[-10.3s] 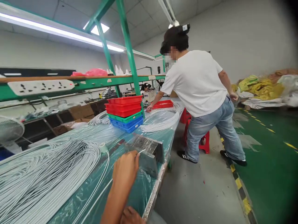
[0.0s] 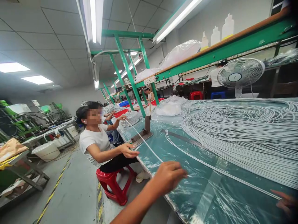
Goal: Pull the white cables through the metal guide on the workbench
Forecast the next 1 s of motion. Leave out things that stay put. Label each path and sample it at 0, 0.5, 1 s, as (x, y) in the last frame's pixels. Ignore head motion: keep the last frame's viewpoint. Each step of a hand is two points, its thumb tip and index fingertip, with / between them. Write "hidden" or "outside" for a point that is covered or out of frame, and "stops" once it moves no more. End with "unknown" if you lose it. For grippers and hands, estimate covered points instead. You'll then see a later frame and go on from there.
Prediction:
white cable: (147, 145) (217, 185) hidden

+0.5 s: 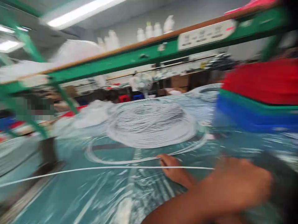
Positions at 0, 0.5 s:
white cable: (120, 193) (203, 178)

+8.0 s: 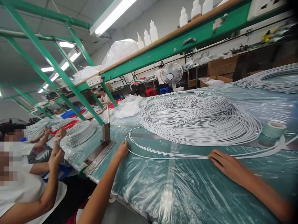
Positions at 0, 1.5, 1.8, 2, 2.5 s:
white cable: (189, 158) (229, 186) stops
left hand: (126, 149)/(128, 146) outside outside outside outside

